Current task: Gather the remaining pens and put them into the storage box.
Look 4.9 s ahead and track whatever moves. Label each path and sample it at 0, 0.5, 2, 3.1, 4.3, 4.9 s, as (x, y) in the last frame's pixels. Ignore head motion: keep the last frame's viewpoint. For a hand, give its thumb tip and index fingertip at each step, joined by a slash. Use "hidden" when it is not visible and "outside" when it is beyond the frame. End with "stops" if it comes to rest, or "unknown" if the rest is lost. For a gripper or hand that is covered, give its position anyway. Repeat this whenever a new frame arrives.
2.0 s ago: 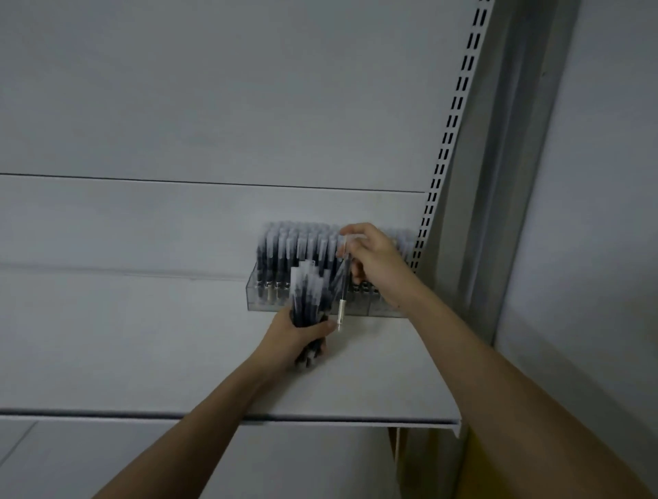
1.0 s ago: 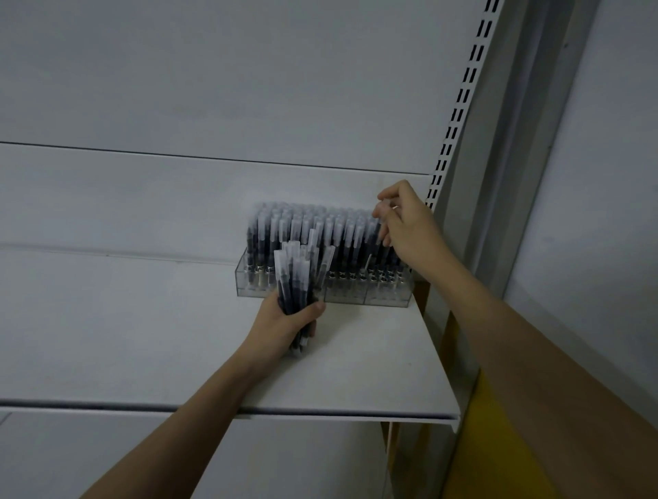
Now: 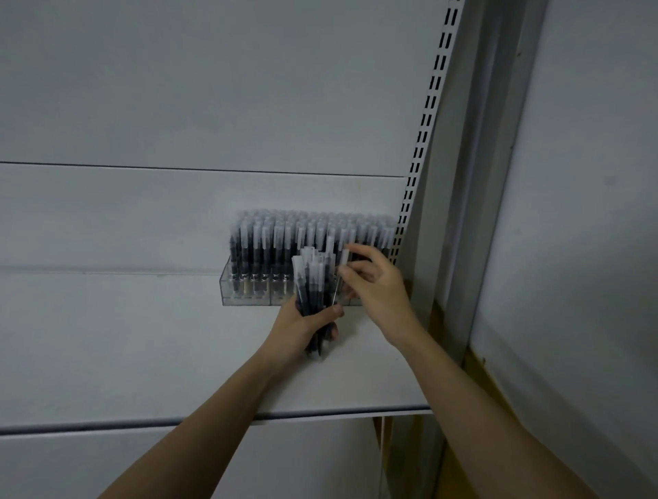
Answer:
black pen with clear cap: (337, 285) (359, 257) hidden hidden hidden hidden
black pen with clear cap: hidden hidden (346, 310) (374, 246) hidden hidden
black pen with clear cap: hidden hidden hidden hidden (340, 309) (353, 303)
right hand: (341, 266)/(344, 248) (376, 218)/(382, 198) (344, 296)/(346, 293) (379, 232)/(380, 224) (346, 294)/(342, 289) (358, 291)/(356, 282)

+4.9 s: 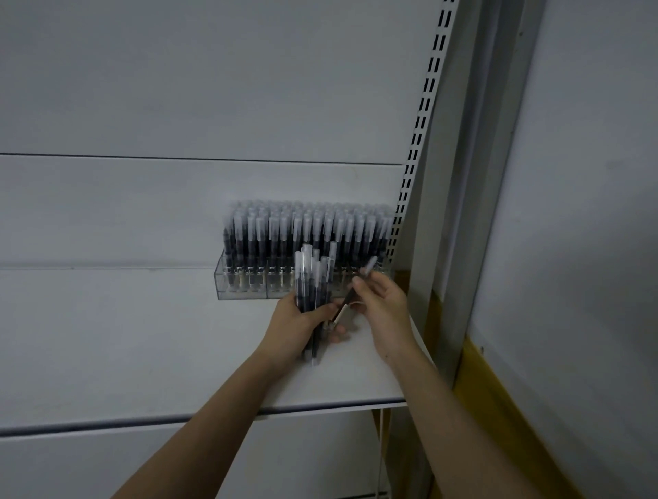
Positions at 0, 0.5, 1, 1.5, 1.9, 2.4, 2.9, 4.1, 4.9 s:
bunch of black pens with clear caps: (313, 300) (314, 299) (315, 300) (316, 302) (319, 304) (317, 304) (314, 302) (312, 299) (142, 281)
black pen with clear cap: (352, 294) (389, 229) (379, 245) hidden hidden hidden hidden hidden hidden
black pen with clear cap: hidden hidden hidden (336, 287) (340, 291) (354, 290) (399, 237) hidden hidden
black pen with clear cap: hidden hidden hidden hidden hidden hidden hidden (328, 295) (218, 240)
left hand: (334, 307)/(338, 298) (335, 307)/(334, 302) (336, 308)/(334, 304) (338, 309)/(338, 303) (340, 311)/(339, 305) (338, 310)/(336, 309) (337, 307)/(332, 302) (334, 302)/(334, 299) (168, 273)/(176, 266)
right hand: (356, 281)/(354, 273) (389, 217)/(390, 212) (374, 249)/(387, 240) (345, 281)/(337, 280) (342, 290)/(339, 280) (360, 280)/(355, 276) (403, 228)/(405, 222) (340, 280)/(335, 279) (221, 225)/(223, 229)

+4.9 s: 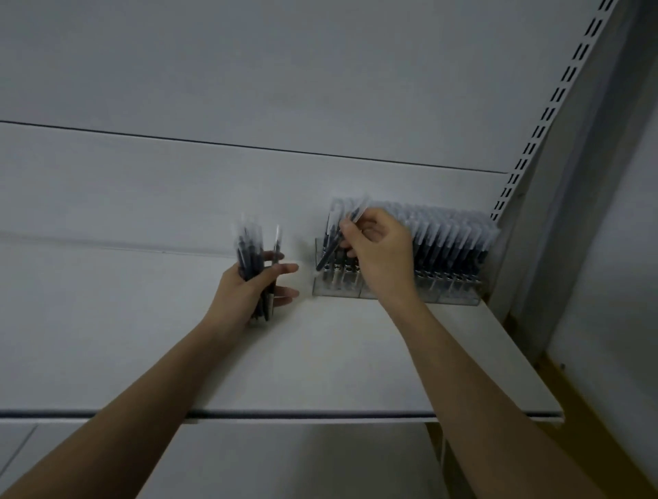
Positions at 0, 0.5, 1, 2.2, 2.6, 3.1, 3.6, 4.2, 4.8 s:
bunch of black pens with clear caps: (255, 271) (267, 280) (264, 283) (268, 266) (275, 272) (273, 281) (285, 295) (279, 292) (278, 291)
black pen with clear cap: (275, 271) (288, 279) (290, 282) (355, 225) (350, 225) hidden hidden hidden hidden
black pen with clear cap: hidden hidden hidden hidden hidden (291, 284) (312, 298) (355, 250) (361, 230)
left hand: (282, 265)/(285, 258) (291, 291)/(298, 270) (290, 290)/(299, 284) (288, 266)/(299, 260) (293, 280)/(294, 270) (293, 287)/(305, 272) (310, 310)/(326, 297) (303, 299)/(316, 280) (295, 277)/(309, 289)
right hand: (345, 222)/(346, 226) (335, 213)/(340, 216) (323, 258)/(329, 263) (356, 215)/(362, 207) (350, 217)/(357, 210) (341, 251)/(347, 246) (317, 284)/(316, 283) (360, 236)/(365, 238) (361, 214)/(369, 216)

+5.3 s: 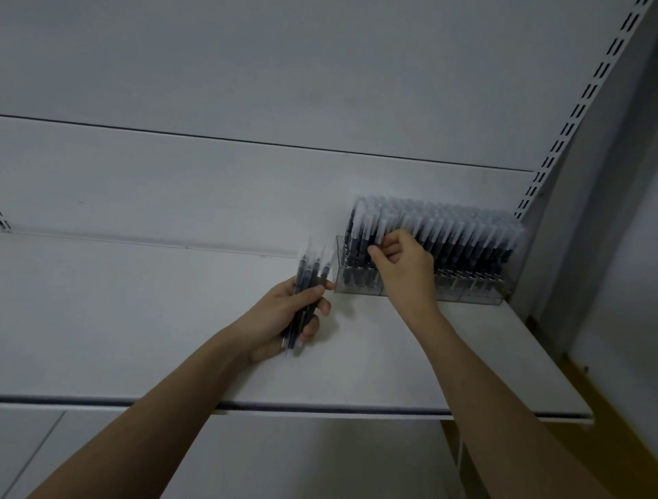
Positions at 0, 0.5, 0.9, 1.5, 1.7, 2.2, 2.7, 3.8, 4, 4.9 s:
bunch of black pens with clear caps: (305, 296) (338, 291) (371, 294) (375, 294) (372, 286) (323, 262) (371, 273) (333, 259) (334, 258) (383, 288)
black pen with clear cap: hidden (351, 286) (385, 294) (404, 290) (407, 281) (408, 226) hidden hidden hidden hidden
left hand: (324, 289)/(334, 289) (355, 286)/(373, 287) (390, 293)/(402, 297) (393, 291)/(398, 291) (388, 285)/(391, 285) (337, 254)/(346, 245) (383, 287)/(392, 283) (343, 255)/(354, 256) (344, 255)/(356, 254) (397, 290)/(404, 305)
right hand: (372, 246)/(380, 248) (365, 276)/(361, 274) (394, 275)/(393, 268) (416, 275)/(411, 269) (411, 269)/(416, 257) (411, 213)/(419, 197) (391, 250)/(398, 244) (429, 220)/(439, 221) (422, 216)/(433, 217) (400, 280)/(389, 282)

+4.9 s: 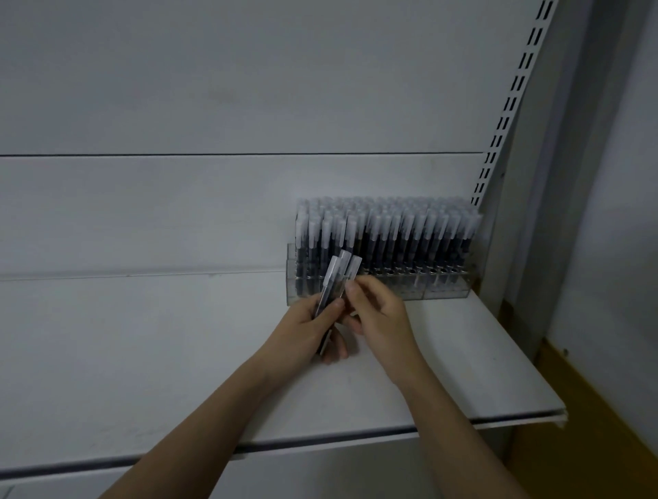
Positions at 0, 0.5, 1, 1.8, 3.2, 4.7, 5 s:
bunch of black pens with clear caps: (329, 298) (316, 288) (314, 288) (316, 292) hidden hidden hidden
black pen with clear cap: (342, 293) (364, 274) (373, 239) hidden hidden hidden hidden
black pen with clear cap: hidden hidden (325, 278) (333, 286) (386, 231) hidden hidden
black pen with clear cap: hidden hidden hidden hidden (317, 284) (370, 287) (400, 239)
left hand: (344, 299)/(354, 314) (329, 291)/(344, 293) (317, 283)/(334, 293) (326, 293)/(341, 302) (319, 287)/(329, 306) (357, 317)/(357, 296) (370, 335)/(366, 308)
right hand: (348, 286)/(338, 290) (370, 264)/(370, 262) (377, 221)/(381, 218) (348, 304)/(348, 303) (391, 213)/(403, 210) (387, 274)/(382, 272) (416, 210)/(415, 213)

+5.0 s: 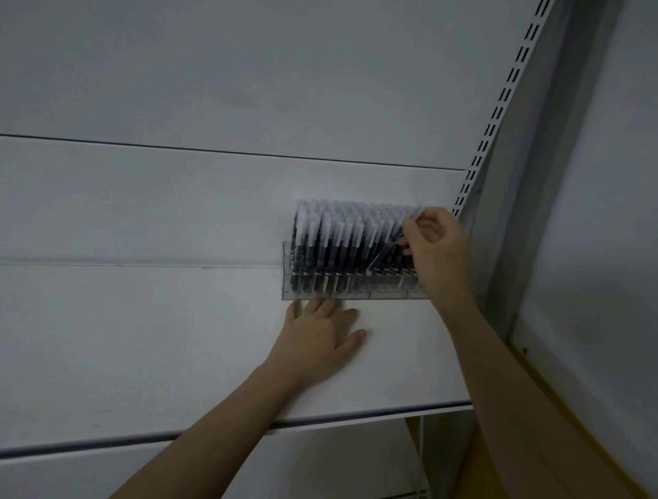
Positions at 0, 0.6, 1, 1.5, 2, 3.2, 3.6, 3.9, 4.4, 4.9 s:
small bunch of black pens: hidden hidden hidden outside outside outside hidden hidden outside (276, 362)
black pen with clear cap: hidden hidden hidden hidden hidden hidden hidden hidden outside (358, 367)
left hand: (361, 329)/(357, 305) (354, 331)/(353, 314) (309, 354)/(301, 337) outside unknown
right hand: (409, 217)/(408, 220) (382, 236)/(389, 247) (359, 281)/(367, 277) outside unknown

